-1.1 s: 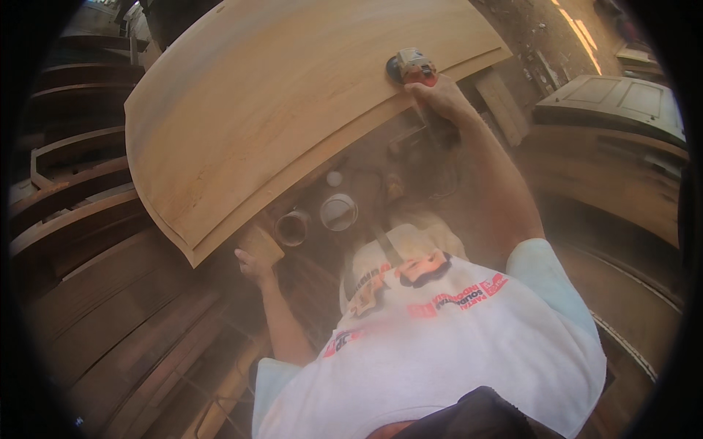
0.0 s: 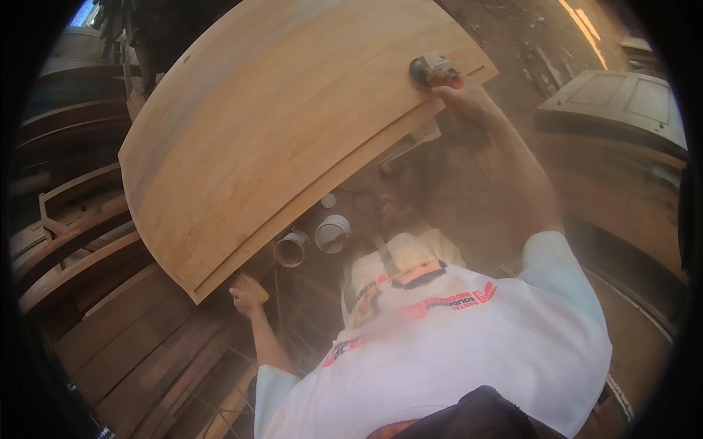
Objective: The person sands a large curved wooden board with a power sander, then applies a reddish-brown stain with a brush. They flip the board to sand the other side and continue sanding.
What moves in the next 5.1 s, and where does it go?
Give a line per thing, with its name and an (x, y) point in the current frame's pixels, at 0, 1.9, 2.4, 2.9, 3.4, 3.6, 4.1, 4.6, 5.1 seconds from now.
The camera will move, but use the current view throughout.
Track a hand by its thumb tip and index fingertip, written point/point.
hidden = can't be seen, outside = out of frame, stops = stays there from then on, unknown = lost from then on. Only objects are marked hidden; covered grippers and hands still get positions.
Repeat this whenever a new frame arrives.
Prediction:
red and silver power sander (angle grinder): (442, 75) (371, 133) (406, 102) (456, 65) (427, 68) (349, 117) (480, 59) (297, 170) (353, 92)
left hand: (229, 288)/(240, 289) (226, 283)/(235, 282) (224, 285)/(225, 290) (224, 292)/(230, 298) (227, 292)/(234, 296) (226, 289)/(235, 293) (226, 290)/(236, 297) (230, 287)/(240, 289) (231, 289)/(240, 289)
right hand: (435, 90)/(439, 86) (368, 155)/(374, 141) (410, 118)/(418, 107) (451, 79)/(458, 84) (423, 82)/(432, 88) (354, 134)/(363, 126) (471, 70)/(474, 74) (303, 194)/(316, 171) (346, 114)/(358, 101)

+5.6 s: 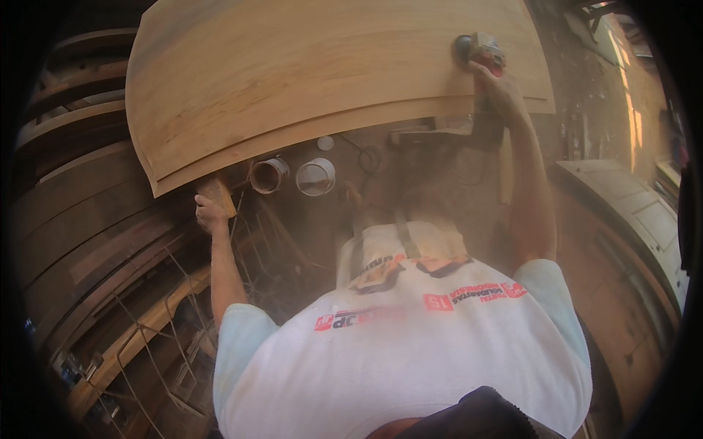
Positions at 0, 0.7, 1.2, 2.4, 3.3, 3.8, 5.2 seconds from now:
red and silver power sander (angle grinder): (485, 58) (484, 65) (550, 101) (281, 139) (259, 165) (291, 155) (311, 153)
left hand: (196, 196)/(203, 203) (269, 163)/(241, 152) (442, 116)/(428, 81) (289, 173)/(305, 149) (266, 185)/(281, 167) (293, 180)/(303, 162) (319, 175)/(333, 159)
right hand: (470, 65)/(475, 68) (468, 72)/(472, 72) (544, 106)/(540, 105) (281, 165)/(307, 141) (264, 192)/(284, 169) (286, 185)/(308, 165) (313, 178)/(338, 162)

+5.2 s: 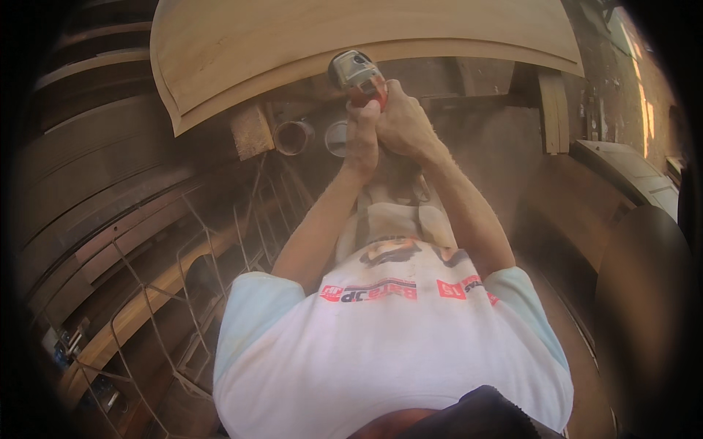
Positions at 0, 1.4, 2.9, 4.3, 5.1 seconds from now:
red and silver power sander (angle grinder): (365, 83) (497, 77) (571, 95) (494, 126) (495, 117)
left hand: (376, 103)/(385, 93) (508, 102)/(503, 98) (546, 98)/(537, 98) (446, 125)/(456, 131) (504, 142)/(499, 126)
right hand: (369, 106)/(390, 97) (497, 96)/(502, 90) (566, 104)/(564, 102) (490, 148)/(497, 134) (499, 141)/(503, 131)

